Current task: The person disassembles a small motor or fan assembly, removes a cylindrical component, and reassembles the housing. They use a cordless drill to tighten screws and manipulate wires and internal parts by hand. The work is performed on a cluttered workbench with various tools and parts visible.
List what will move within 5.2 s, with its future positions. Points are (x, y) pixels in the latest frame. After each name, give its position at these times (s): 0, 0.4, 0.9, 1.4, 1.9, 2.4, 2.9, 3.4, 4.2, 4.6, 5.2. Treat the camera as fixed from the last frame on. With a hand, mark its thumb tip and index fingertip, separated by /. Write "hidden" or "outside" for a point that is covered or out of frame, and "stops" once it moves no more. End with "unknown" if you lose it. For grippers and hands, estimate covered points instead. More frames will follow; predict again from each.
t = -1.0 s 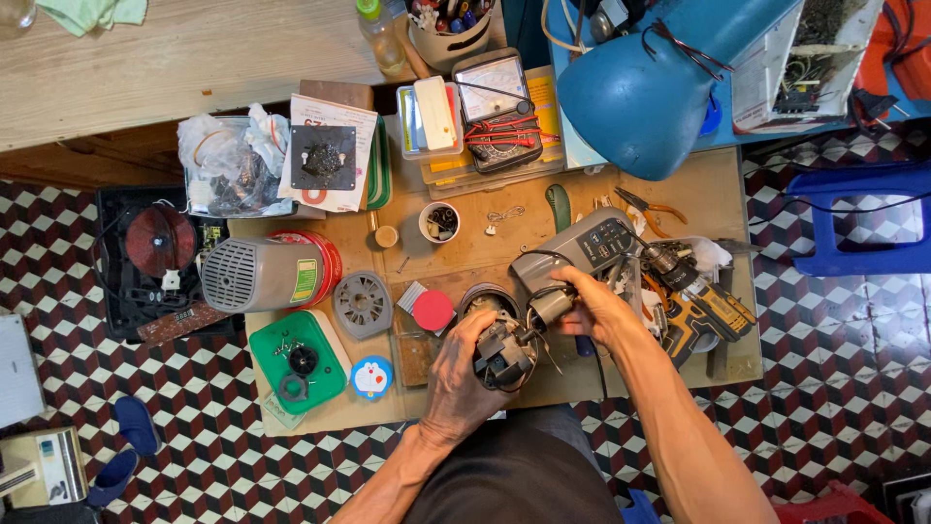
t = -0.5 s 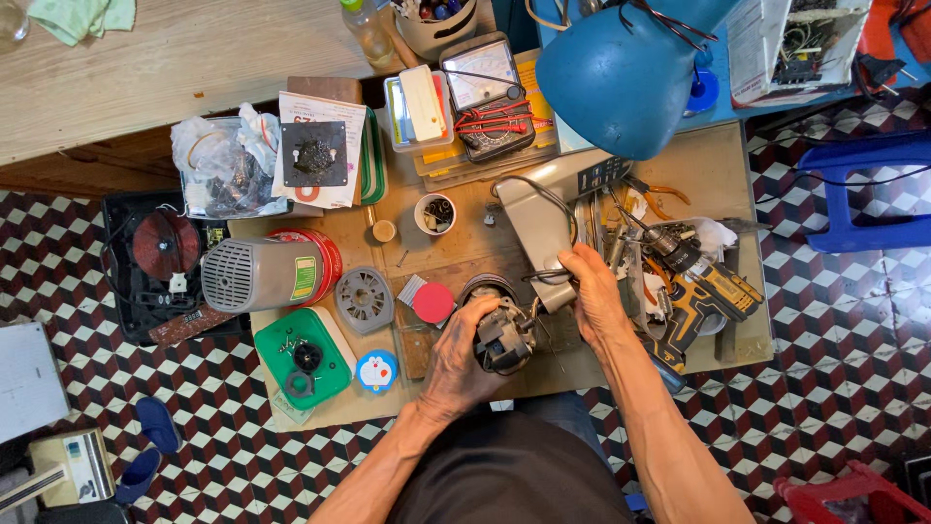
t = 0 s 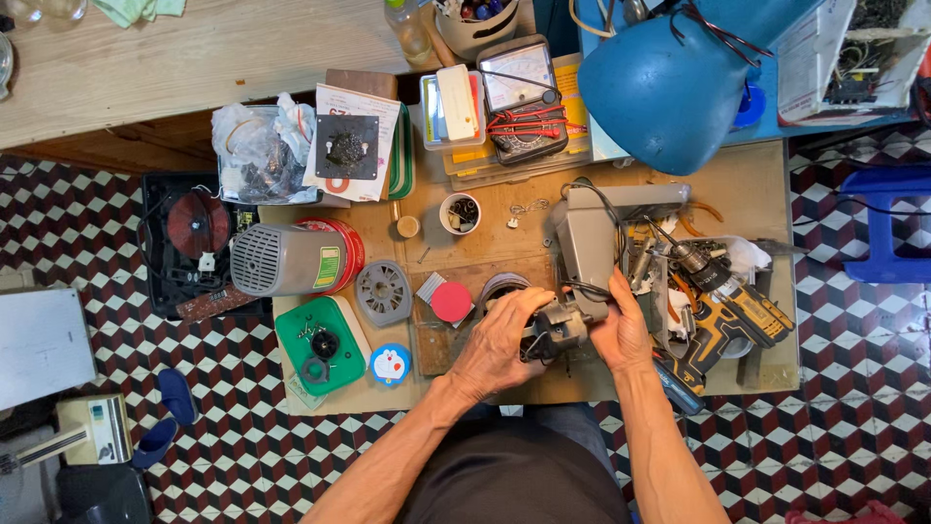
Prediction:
fan motor with gray bracket and wires: (550, 329) (534, 324) (517, 317) (514, 307) stops
yellow and black cordless drill: (735, 303) (735, 303) (735, 303) (735, 303) (735, 303) (735, 303) (735, 303) (763, 324) (725, 379) (711, 372) (684, 412)
long thin screw: (423, 255) (423, 255) (423, 255) (423, 255) (423, 255) (442, 279) (465, 310) (498, 352) (515, 361) (516, 358) (516, 353)
left hand: (543, 360)/(547, 293) (529, 351)/(535, 285) (518, 343)/(515, 281) (431, 330)/(439, 274) (393, 304)/(394, 291) (424, 245)/(423, 241) (418, 264)/(409, 248) (509, 384)/(508, 370) (474, 387)/(483, 379) (472, 379)/(481, 373) (476, 368)/(489, 361)
right hand: (610, 276)/(597, 257) (604, 272)/(590, 254) (593, 273)/(584, 257) (604, 323)/(619, 301) (534, 373)/(565, 341) (561, 410)/(593, 389) (707, 351)/(730, 355) (721, 365)/(725, 360) (696, 436)/(691, 399) (682, 462)/(664, 427) (650, 449)/(628, 405)

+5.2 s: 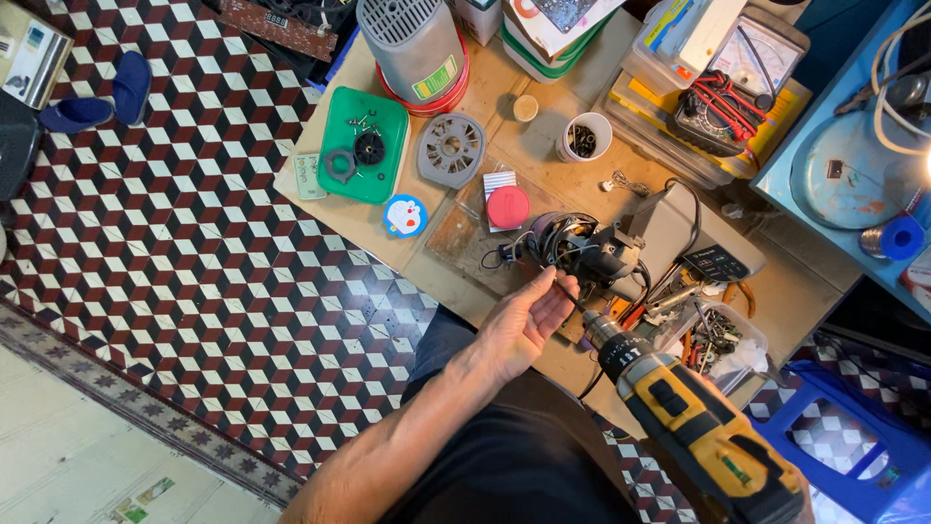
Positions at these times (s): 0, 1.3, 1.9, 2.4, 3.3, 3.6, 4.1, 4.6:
fan motor with gray bracket and wires: (594, 253) (594, 253) (594, 253) (574, 255) stops
yellow and black cordless drill: (695, 429) (698, 285) (731, 241) (722, 227) (704, 212) (696, 214) (680, 193) (673, 199)
long thin screw: (563, 288) (552, 271) hidden hidden hidden hidden hidden hidden
left hand: (546, 271)/(558, 275) (543, 285)/(545, 276) (544, 278)/(536, 283) (580, 299)/(537, 245) (568, 292)/(540, 245) stops
right hand: (681, 437)/(693, 392) (668, 353)/(644, 313) (664, 316)/(674, 284) (678, 314)/(679, 282) (662, 300)/(678, 293) (645, 295)/(664, 284) (646, 278)/(666, 273) (640, 280)/(668, 279)

